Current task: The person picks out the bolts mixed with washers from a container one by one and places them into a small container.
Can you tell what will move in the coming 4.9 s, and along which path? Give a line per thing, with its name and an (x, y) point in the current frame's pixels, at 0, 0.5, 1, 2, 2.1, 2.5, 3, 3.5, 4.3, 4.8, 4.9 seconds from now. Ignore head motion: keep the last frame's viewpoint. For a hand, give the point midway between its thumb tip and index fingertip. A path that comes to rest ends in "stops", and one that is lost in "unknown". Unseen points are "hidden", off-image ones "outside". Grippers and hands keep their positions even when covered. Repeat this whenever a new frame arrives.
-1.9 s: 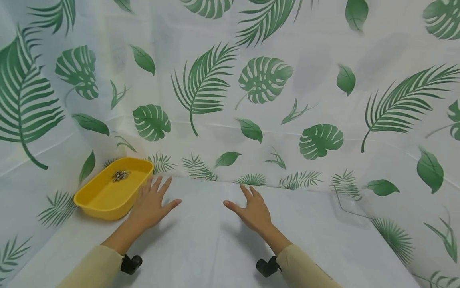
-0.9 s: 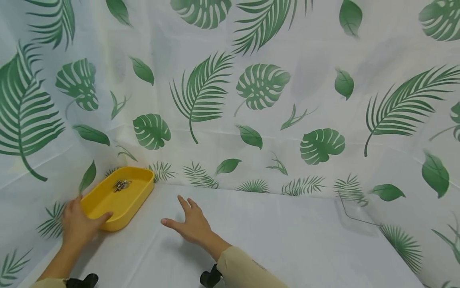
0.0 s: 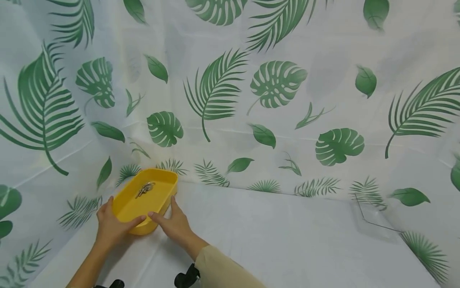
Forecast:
yellow plastic tray: (145, 200) (149, 202) (156, 204) (199, 210) (204, 211) (223, 211) (250, 213) (265, 211) stops
left hand: (136, 206) (128, 197) (145, 203) (189, 207) (194, 208) (215, 211) (242, 213) (256, 208) (253, 201) unknown
right hand: (170, 204) (174, 206) (184, 208) (228, 214) (233, 215) (255, 216) (282, 217) (297, 215) (301, 209) (305, 190) (299, 185)

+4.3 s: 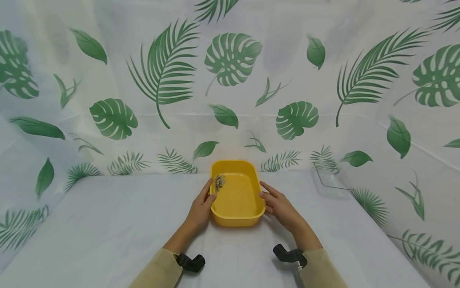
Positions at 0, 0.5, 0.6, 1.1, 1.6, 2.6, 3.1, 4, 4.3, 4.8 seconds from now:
right hand: (267, 187) (269, 168) (263, 164) (241, 163) (236, 167) (226, 180) (224, 183) stops

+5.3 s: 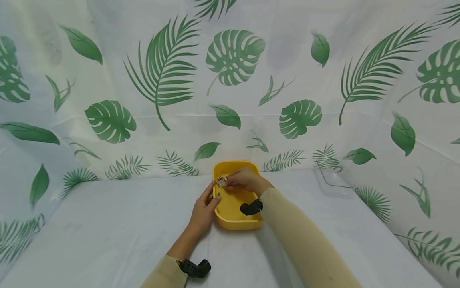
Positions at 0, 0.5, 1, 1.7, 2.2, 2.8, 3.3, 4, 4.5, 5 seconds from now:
small clear plastic container: (336, 180) (336, 180) (336, 180) (336, 180) (336, 180) (336, 180) (336, 180) (330, 179) (318, 183) (317, 185)
small silver bolt: (226, 180) (237, 175) (259, 169) (304, 164) (323, 167) (326, 172) (325, 175) (323, 178) (309, 184) (308, 184)
right hand: (234, 180) (245, 176) (266, 170) (312, 165) (330, 167) (330, 174) unknown

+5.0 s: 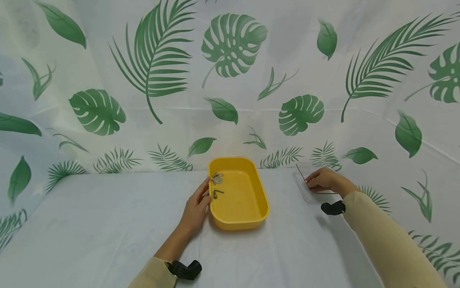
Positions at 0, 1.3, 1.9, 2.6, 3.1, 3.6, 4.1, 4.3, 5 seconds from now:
long thin bolt: (219, 191) (219, 191) (219, 191) (219, 191) (219, 191) (219, 191) (220, 190) (219, 188) (225, 183)
right hand: (314, 184) (295, 163) (249, 170) (230, 186) (230, 188) (227, 188) (229, 191) (228, 190) (234, 185)

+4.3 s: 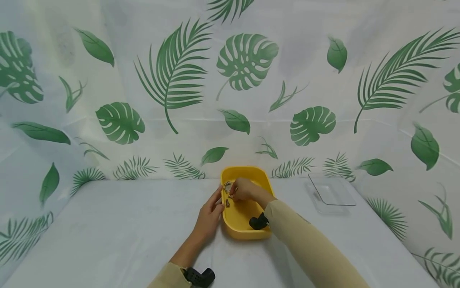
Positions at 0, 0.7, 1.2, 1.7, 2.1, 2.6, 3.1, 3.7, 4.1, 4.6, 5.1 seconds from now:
long thin bolt: (231, 196) (236, 191) (256, 181) (288, 178) (308, 182) (320, 187) (319, 190) (319, 193) (319, 195) (320, 195) hidden
right hand: (240, 197) (246, 193) (263, 181) (293, 178) (313, 180) (326, 184) (326, 189) (326, 192) (325, 193) (327, 194) (327, 184)

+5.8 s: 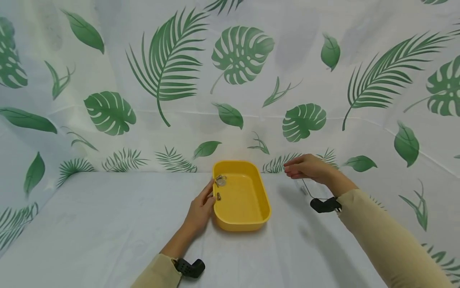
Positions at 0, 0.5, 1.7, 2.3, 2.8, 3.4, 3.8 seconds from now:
right hand: (290, 167) (267, 174) (230, 191) (227, 194) (225, 197) (225, 200) (232, 197)

